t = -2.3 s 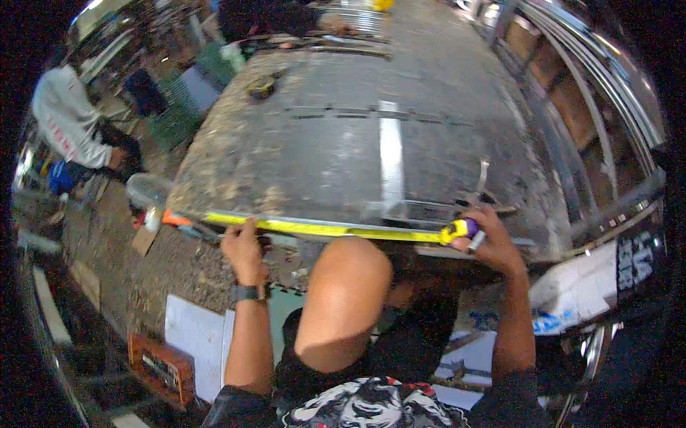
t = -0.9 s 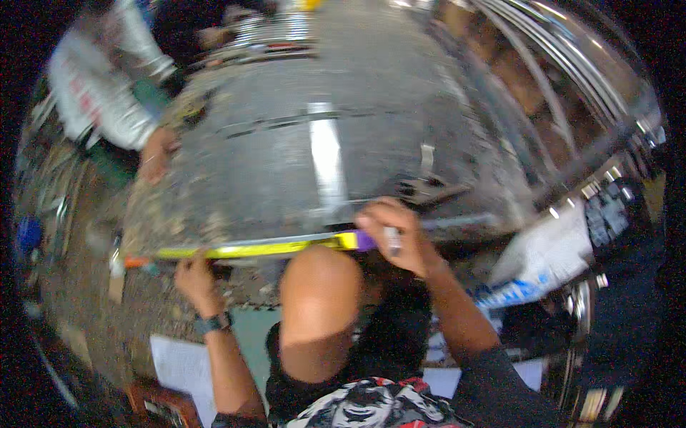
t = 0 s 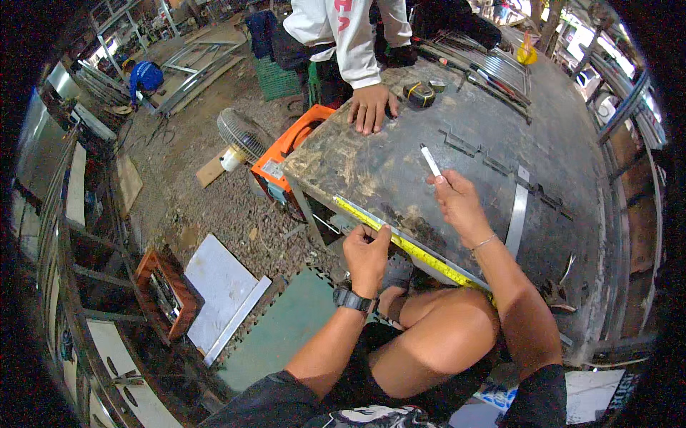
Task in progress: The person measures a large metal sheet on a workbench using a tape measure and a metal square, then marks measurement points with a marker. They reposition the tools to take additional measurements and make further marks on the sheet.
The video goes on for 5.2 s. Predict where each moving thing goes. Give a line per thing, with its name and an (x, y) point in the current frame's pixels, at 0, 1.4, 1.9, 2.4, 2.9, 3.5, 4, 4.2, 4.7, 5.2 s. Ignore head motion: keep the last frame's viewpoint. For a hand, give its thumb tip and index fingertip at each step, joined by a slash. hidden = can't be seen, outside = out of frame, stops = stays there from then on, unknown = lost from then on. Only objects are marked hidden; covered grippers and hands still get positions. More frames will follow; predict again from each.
yellow and purple tape measure: (413, 251) (426, 251) (430, 256) (416, 250) (409, 253) (405, 251) (407, 254) stops
white marker pen: (431, 163) (358, 144) (429, 175) (407, 188) (386, 197) (395, 195) (396, 202) (394, 204) (415, 197) (420, 207)
left hand: (382, 229)/(375, 240) (396, 230)/(390, 243) (399, 221)/(398, 233) (394, 232)/(390, 241) (386, 234)/(384, 241) (386, 234)/(383, 239) (385, 233)/(381, 241) (383, 232)/(379, 241) (381, 235)/(372, 247) (382, 228)/(374, 244)
right hand: (436, 179)/(428, 185) (338, 143)/(336, 131) (409, 168)/(407, 165) (377, 192)/(385, 194) (359, 200)/(368, 201) (365, 198)/(373, 201) (368, 206)/(378, 208) (369, 205)/(378, 207) (385, 201)/(391, 202) (390, 211)/(393, 209)

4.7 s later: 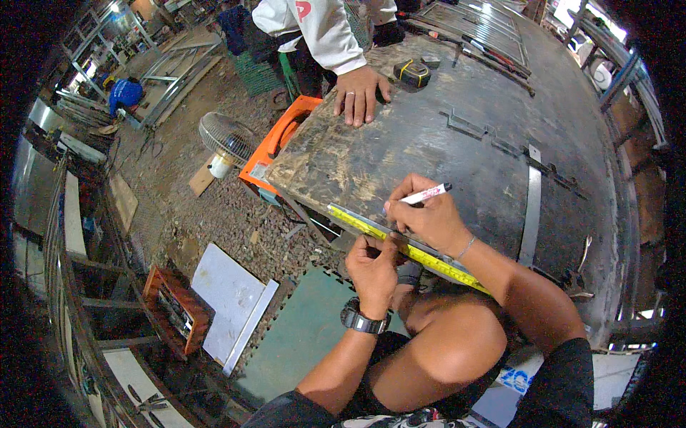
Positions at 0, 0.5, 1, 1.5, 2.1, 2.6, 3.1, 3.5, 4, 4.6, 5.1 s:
yellow and purple tape measure: (420, 257) (422, 258) (422, 261) (494, 256) (458, 360) (316, 347) (265, 306) (257, 303) (246, 300) hidden hidden
white marker pen: (421, 196) (428, 208) (418, 223) (529, 274) (580, 394) (351, 323) (346, 301) (321, 304) (293, 287) (286, 283) (280, 306)
left hand: (387, 238)/(378, 253) (388, 231)/(380, 249) (389, 234)/(384, 244) (491, 277)/(489, 250) (456, 320)/(431, 279) (347, 356)/(345, 320) (268, 307)/(265, 300) (254, 318)/(260, 311) (249, 293)/(250, 291) (257, 269)/(256, 266) (251, 257)/(258, 257)
right hand: (388, 205)/(395, 204) (395, 217)/(398, 212) (391, 227)/(384, 218) (490, 264)/(488, 251) (568, 382)/(568, 356) (328, 317)/(336, 294) (332, 299)/(339, 302) (309, 306)/(314, 306) (282, 282)/(286, 287) (271, 282)/(275, 281) (270, 302)/(278, 304)

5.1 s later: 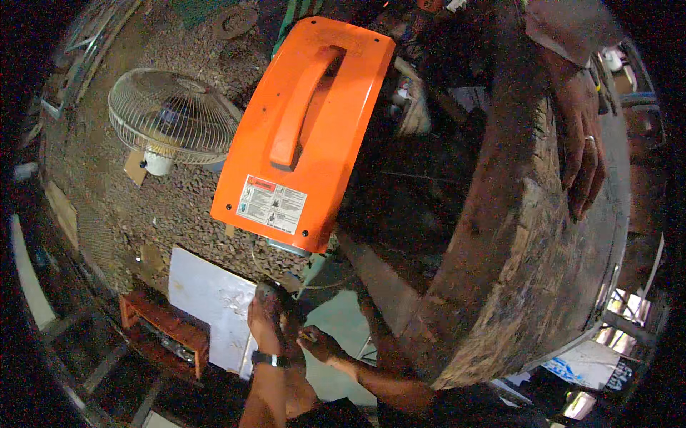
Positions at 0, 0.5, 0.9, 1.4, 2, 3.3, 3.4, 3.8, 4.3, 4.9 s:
yellow and purple tape measure: hidden hidden hidden hidden (315, 389) (303, 374) (302, 375) (310, 376) (322, 349) hidden
white marker pen: (308, 337) (318, 348) (318, 341) (321, 367) (325, 395) (314, 378) (313, 378) (323, 379) (335, 352) (322, 320)
left hand: (255, 297)/(262, 289) (206, 222)/(218, 212) (223, 244)/(228, 238) (279, 323)/(283, 319) (294, 363)/(293, 356) (266, 298)/(273, 279) (268, 292)/(276, 271) (216, 231)/(227, 220) (250, 174)/(248, 158) (246, 162)/(245, 150)
right hand: (296, 340)/(301, 332) (306, 351)/(311, 342) (304, 342)/(310, 334) (300, 345)/(305, 340) (316, 363)/(315, 355) (307, 367)/(304, 364) (306, 365)/(304, 362) (304, 338)/(303, 332) (318, 327)/(319, 321) (311, 317)/(316, 307)

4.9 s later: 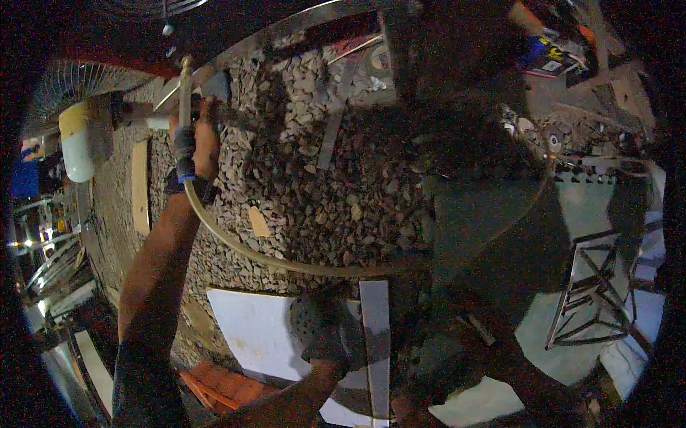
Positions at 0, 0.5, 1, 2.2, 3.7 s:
left hand: (206, 97)/(197, 83) (190, 99)/(189, 86) (198, 98)/(188, 84) (350, 60)/(347, 42) (320, 88)/(320, 66)

